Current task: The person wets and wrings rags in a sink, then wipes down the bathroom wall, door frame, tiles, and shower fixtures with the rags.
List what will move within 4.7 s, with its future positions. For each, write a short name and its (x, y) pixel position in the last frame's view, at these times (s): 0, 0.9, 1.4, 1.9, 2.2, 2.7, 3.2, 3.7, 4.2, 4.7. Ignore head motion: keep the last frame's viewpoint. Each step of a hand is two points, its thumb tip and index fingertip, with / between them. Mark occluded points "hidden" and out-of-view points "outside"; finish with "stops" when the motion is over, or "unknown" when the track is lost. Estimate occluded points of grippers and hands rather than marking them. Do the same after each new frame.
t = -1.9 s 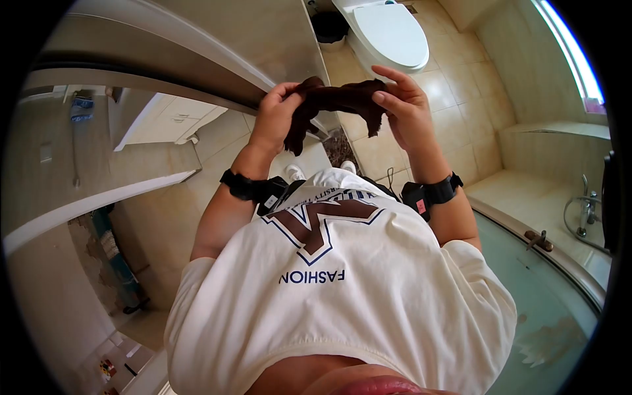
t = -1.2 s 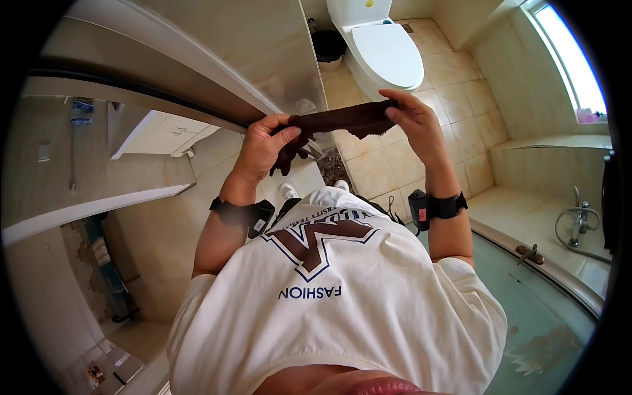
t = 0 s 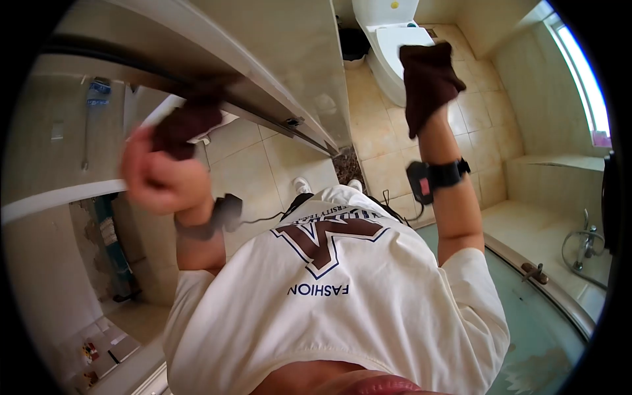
brown rag: (429, 83) (329, 12) (301, 21) (321, 92) (346, 106) (348, 37) (267, 47) (275, 74) outside (210, 5)
brown rag: (186, 124) (138, 109) (152, 90) (163, 97) (163, 104) (179, 104) (235, 125) (246, 162) (278, 102) (298, 120)
left hand: (176, 143)/(161, 129) (184, 83)/(127, 93) (198, 69)/(144, 80) (207, 75)/(143, 87) (204, 77)/(144, 92) (221, 87)/(165, 97) (233, 128)/(225, 118) (236, 155)/(239, 154) (283, 108)/(282, 102) (316, 124)/(312, 123)
right hand: (410, 69)/(419, 59) (303, 23)/outside (307, 29)/(304, 17) (349, 79)/(326, 77) (351, 84)/(335, 82) (356, 18)/outside (263, 71)/(254, 38) (271, 89)/(270, 49) (205, 23)/outside (198, 39)/outside

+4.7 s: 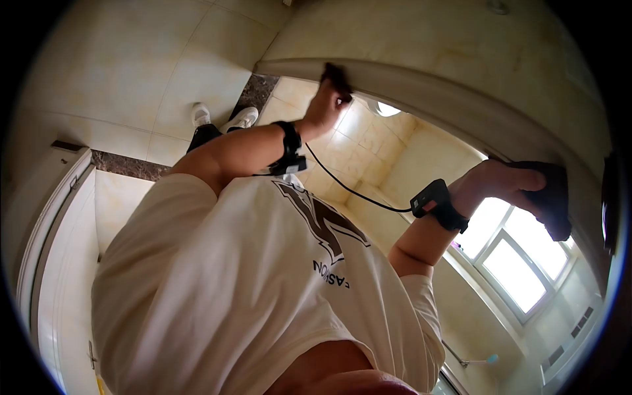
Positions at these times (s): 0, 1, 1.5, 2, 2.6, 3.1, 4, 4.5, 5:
brown rag: (551, 196) (520, 185) (556, 235) (532, 199) (564, 216) hidden (342, 187) (337, 166) (330, 172)
brown rag: (337, 81) (375, 110) (550, 190) (513, 142) (371, 56) (313, 46) (365, 137) (320, 91) (324, 114)
left hand: (351, 107)/(348, 100) (370, 103)/(384, 97) (523, 208)/(550, 186) (488, 169)/(518, 152) (366, 64)/(383, 46) (306, 46)/(323, 30) (373, 138)/(394, 109) (329, 90)/(331, 85) (326, 104)/(327, 100)
right hand: (542, 175)/(555, 224) (491, 160)/(530, 204) (542, 212)/(568, 248) (514, 175)/(546, 194) (548, 178)/(573, 234) unknown

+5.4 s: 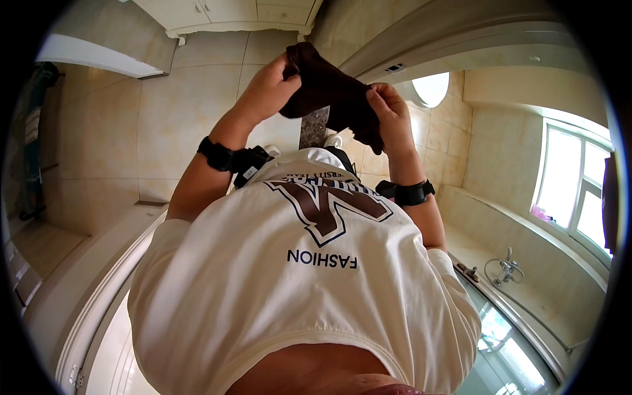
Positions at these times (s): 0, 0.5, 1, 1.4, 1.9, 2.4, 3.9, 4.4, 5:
brown rag: (367, 131) (366, 122) (391, 99) (537, 43) hidden (557, 67) (524, 50) (535, 60) hidden
brown rag: (322, 87) (314, 85) (255, 60) (267, 75) (308, 41) (486, 29) (386, 51) (372, 60) (334, 75)
left hand: (303, 74)/(307, 65) (280, 62)/(275, 58) (288, 61)/(297, 43) (298, 70)/(292, 55) (336, 36)/(341, 10) (503, 45)/outside (410, 50)/(396, 5) (389, 65)/(386, 46) (344, 72)/(340, 59)
right hand: (365, 95)/(364, 93) (364, 99)/(367, 94) (413, 66)/(405, 60) (485, 24)/(544, 41) unknown

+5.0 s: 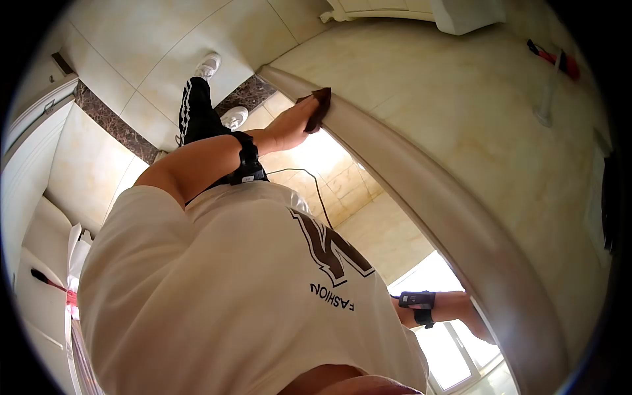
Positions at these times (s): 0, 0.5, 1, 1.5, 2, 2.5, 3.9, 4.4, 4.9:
brown rag: hidden hidden hidden hidden hidden (477, 316) (491, 328) (477, 292) (434, 236)
brown rag: (318, 109) (312, 107) (305, 96) (309, 106) (346, 119) (527, 348) (471, 296) (469, 286) (461, 280)
left hand: (331, 118)/(343, 100) (321, 119)/(330, 99) (313, 99)/(316, 108) (320, 102)/(327, 111) (353, 129)/(350, 111) (504, 342)/(545, 356) (475, 300)/(503, 278) (457, 264)/(491, 287) (469, 247)/(489, 294)
right hand: (509, 314)/(517, 319) (512, 307)/(520, 314) (512, 300)/(522, 308) (507, 302)/(518, 310) (496, 320)/(505, 325) (486, 322)/(499, 325) (497, 319)/(507, 337) (475, 289)/(491, 303) (429, 236)/(448, 235)

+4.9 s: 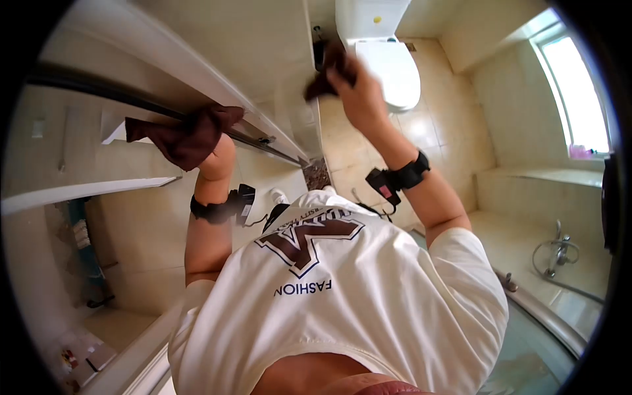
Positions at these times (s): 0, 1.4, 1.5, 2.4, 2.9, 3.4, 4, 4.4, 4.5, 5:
brown rag: (330, 73) (486, 132) (503, 130) (564, 274) (545, 294) (518, 307) (518, 268) (500, 255) (494, 264) (501, 376)
brown rag: (188, 134) (323, 153) (361, 127) (537, 138) (557, 199) (547, 220) (544, 213) (533, 218) (526, 217) (521, 261)
frosted glass door: (528, 351) (528, 351) (528, 351) (528, 351) (528, 351) (516, 326) (519, 308) (506, 290) (501, 281) (490, 347)
left hand: (210, 100)/(167, 113) (321, 149)/(322, 152) (363, 126)/(366, 130) (539, 135)/(538, 140) (559, 197)/(556, 202) (551, 216)/(548, 221) (548, 213)/(542, 216) (535, 218)/(533, 219) (528, 217)/(526, 218) (525, 256)/(518, 264)
right hand: (323, 83)/(335, 50) (506, 140)/(492, 122) (521, 141)/(511, 125) (565, 286)/(566, 281) (548, 300)/(544, 299) (522, 310)/(509, 321) (520, 272)/(516, 283) (501, 263)/(499, 270) (495, 278)/(487, 284) (506, 356)/(499, 371)

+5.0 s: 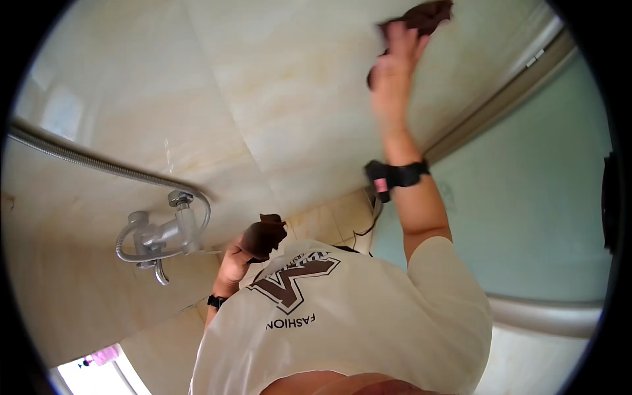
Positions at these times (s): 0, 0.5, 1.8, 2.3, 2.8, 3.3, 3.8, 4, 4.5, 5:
brown rag: (415, 25) (467, 21) outside outside outside (493, 16) outside (335, 54) (445, 10) outside
brown rag: (264, 236) (125, 179) (117, 43) outside outside outside (235, 39) (211, 41) (216, 52) (167, 123)
left hand: (259, 249)/(270, 231) (172, 150)/(150, 131) (184, 28)/(125, 9) unknown
right hand: (380, 58)/(392, 32) (408, 44)/(433, 18) (306, 31)/(315, 9) outside (433, 7)/outside (469, 22)/(483, 10) outside (316, 75)/(317, 53) (404, 21)/(422, 2) outside

